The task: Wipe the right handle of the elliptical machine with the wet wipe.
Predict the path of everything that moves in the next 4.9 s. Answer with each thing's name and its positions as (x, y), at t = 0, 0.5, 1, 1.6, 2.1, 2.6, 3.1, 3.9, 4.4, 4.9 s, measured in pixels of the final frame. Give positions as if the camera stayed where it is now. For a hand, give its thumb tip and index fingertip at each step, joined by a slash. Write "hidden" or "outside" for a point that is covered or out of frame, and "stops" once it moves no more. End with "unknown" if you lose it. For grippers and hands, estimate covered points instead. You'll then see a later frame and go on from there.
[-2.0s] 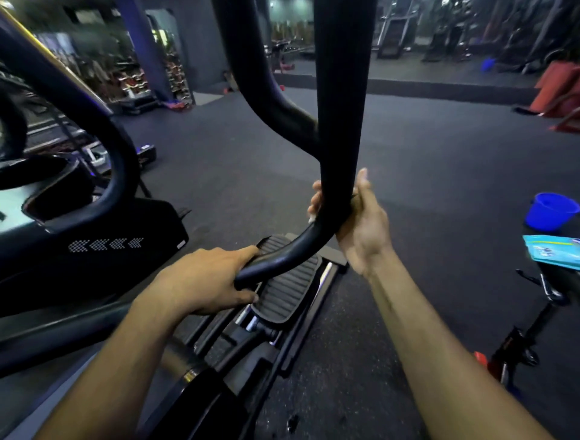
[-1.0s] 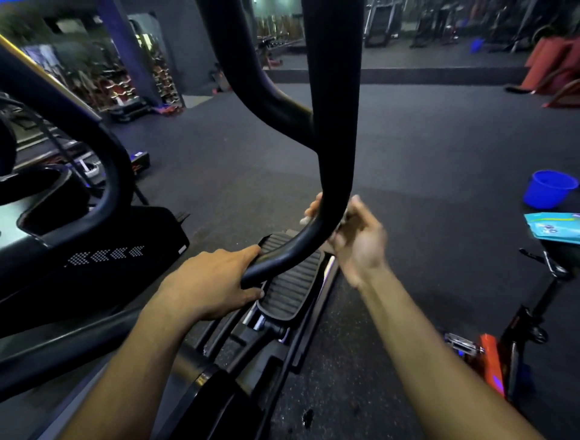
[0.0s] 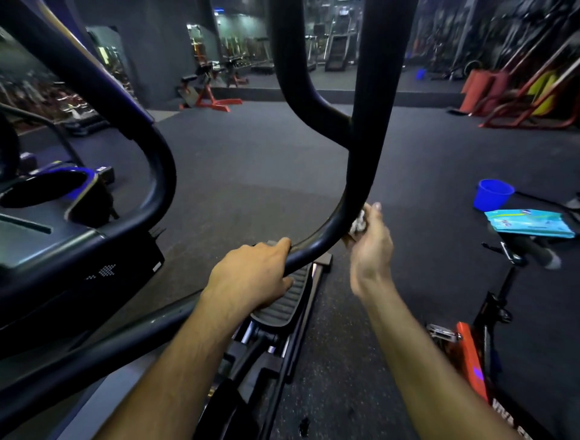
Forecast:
crumpled white wet wipe: (359, 223) (327, 223) (345, 184) (368, 202) (293, 246) (300, 247) (330, 209) (272, 261) (280, 264) (261, 274)
left hand: (293, 275)/(280, 257) (293, 275)/(280, 257) (293, 275)/(278, 257) (286, 294)/(272, 259) (246, 305)/(224, 286) (247, 303)/(224, 285) (245, 303)/(222, 285) (206, 327)/(180, 313) (208, 325)/(175, 315) (202, 325)/(176, 318)
right hand: (370, 201)/(346, 209) (363, 190)/(322, 211) (390, 153)/(354, 163) (375, 202)/(376, 194) (302, 250)/(297, 246) (319, 262)/(302, 243) (345, 234)/(327, 212) (294, 271)/(274, 249) (288, 265)/(269, 246) (269, 269)/(255, 261)

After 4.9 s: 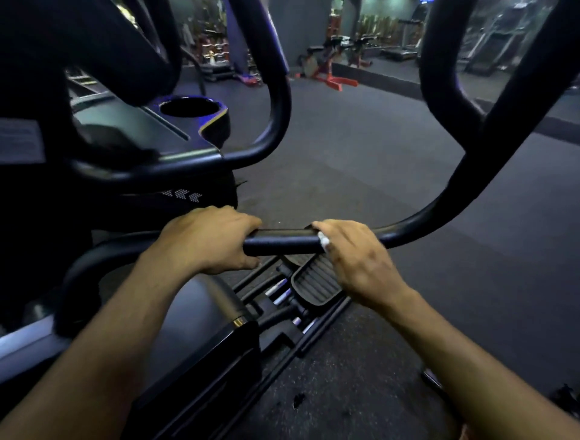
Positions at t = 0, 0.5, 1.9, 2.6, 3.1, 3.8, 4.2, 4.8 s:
crumpled white wet wipe: (324, 240) (318, 240) (285, 245) (238, 257) (235, 246) (191, 259) (167, 257) (118, 247)
left hand: (262, 259)/(245, 243) (256, 256)/(243, 238) (198, 262)/(186, 237) (181, 260)/(188, 209) (44, 229)/(125, 233) (15, 229)/(111, 236) (8, 227)/(109, 237) (10, 228)/(106, 233)
right hand: (333, 239)/(322, 227) (325, 242)/(312, 228) (291, 249)/(286, 224) (257, 259)/(243, 230) (241, 248)/(237, 219) (210, 258)/(195, 226) (180, 256)/(169, 225) (117, 251)/(111, 229)

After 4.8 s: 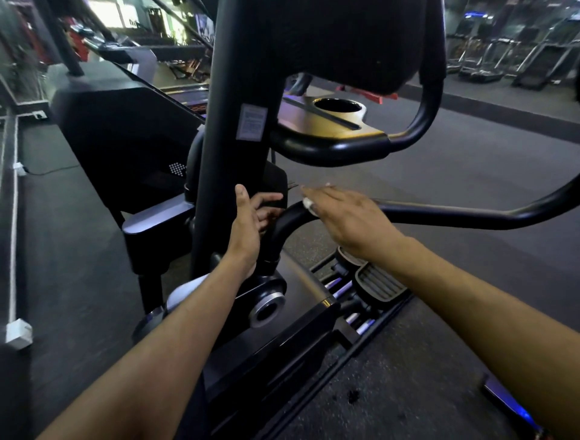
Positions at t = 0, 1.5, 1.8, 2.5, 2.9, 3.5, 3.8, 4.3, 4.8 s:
crumpled white wet wipe: (310, 206) hidden hidden (311, 197) (284, 203) hidden hidden hidden hidden
left hand: (238, 186)/(281, 200) (219, 176)/(267, 189) (229, 177)/(272, 190) (275, 193)/(294, 204) (266, 177)/(280, 183) (323, 167)/(320, 169) (347, 166)/(337, 179) (360, 160)/(345, 176) (353, 177)/(336, 196)

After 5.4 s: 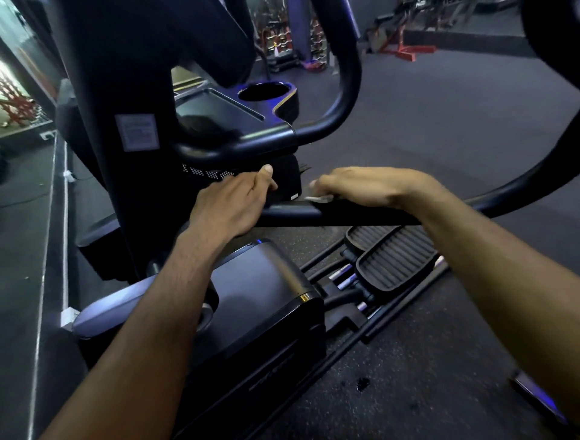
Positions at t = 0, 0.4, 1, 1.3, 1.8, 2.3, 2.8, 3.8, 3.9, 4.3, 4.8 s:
crumpled white wet wipe: (318, 198) (346, 198) (454, 176) (533, 159) outside (482, 212) (563, 168) (446, 219) (461, 222) (421, 220) (312, 218)
left hand: (266, 163)/(276, 189) (318, 160)/(312, 190) (370, 167)/(357, 183) (430, 184)/(416, 190) (397, 186)/(380, 196) (393, 199)/(374, 208) (394, 207)/(369, 211) (289, 199)/(293, 209) (284, 196)/(291, 207) (232, 181)/(265, 189) (205, 164)/(248, 184)
right hand: (309, 184)/(324, 208) (334, 176)/(350, 201) (431, 196)/(456, 208) (509, 195)/(509, 200) outside (476, 207)/(477, 208) (570, 161)/(564, 158) (456, 222)/(454, 208) (464, 222)/(463, 207) (423, 222)/(426, 216) (314, 226)/(310, 215)

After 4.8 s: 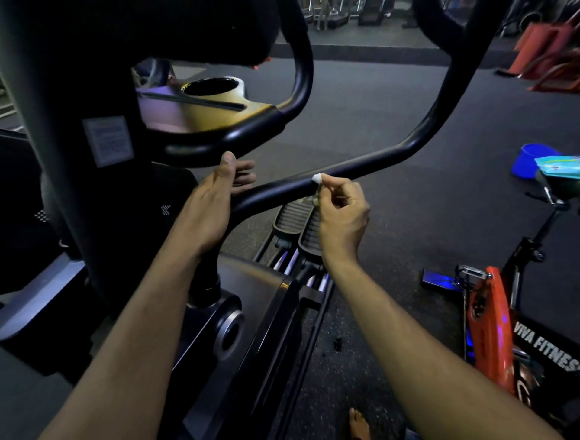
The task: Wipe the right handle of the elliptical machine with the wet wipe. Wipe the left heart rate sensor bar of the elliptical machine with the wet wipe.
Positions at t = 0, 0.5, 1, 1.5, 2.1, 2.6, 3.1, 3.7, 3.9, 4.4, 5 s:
crumpled white wet wipe: (318, 182) (210, 247) (222, 270) (220, 264) (252, 202) (312, 193) (380, 168) (432, 113) (460, 99) (474, 121) (488, 112)
left hand: (225, 151)/(258, 167) (143, 206)/(188, 195) (142, 226)/(178, 211) (154, 213)/(179, 199) (209, 202)/(212, 179) (301, 175)/(293, 163) (382, 155)/(354, 135) (428, 136)/(418, 109) (434, 126)/(435, 96) (471, 133)/(465, 114) (487, 109)/(486, 111)
right hand: (321, 190)/(317, 180) (224, 252)/(218, 247) (217, 271)/(214, 271) (216, 274)/(200, 257) (290, 197)/(254, 192) (346, 181)/(324, 179) (411, 150)/(378, 150) (448, 110)/(431, 117) (450, 107)/(445, 93) (480, 117)/(475, 109) (493, 110)/(503, 103)

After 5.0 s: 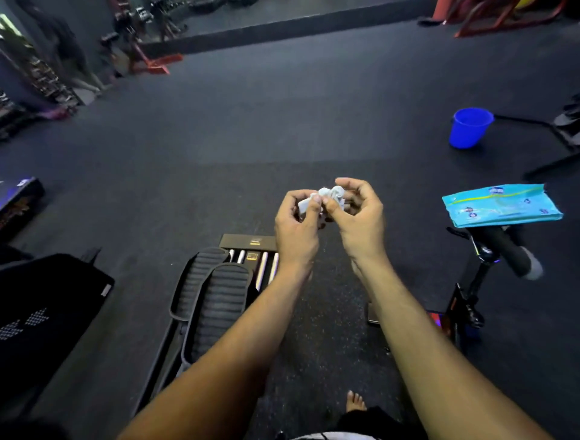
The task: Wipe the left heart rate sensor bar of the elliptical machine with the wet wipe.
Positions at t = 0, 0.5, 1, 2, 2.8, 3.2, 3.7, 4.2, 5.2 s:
crumpled white wet wipe: (324, 200) (414, 165) (316, 126) (201, 97) outside hidden hidden hidden hidden
left hand: (321, 194)/(321, 195) (407, 165)/(402, 160) (309, 126)/(309, 126) (190, 101)/(193, 106) unknown
right hand: (330, 196)/(342, 182) (420, 165)/(428, 162) (318, 126)/(319, 120) (195, 102)/(195, 97) outside unknown

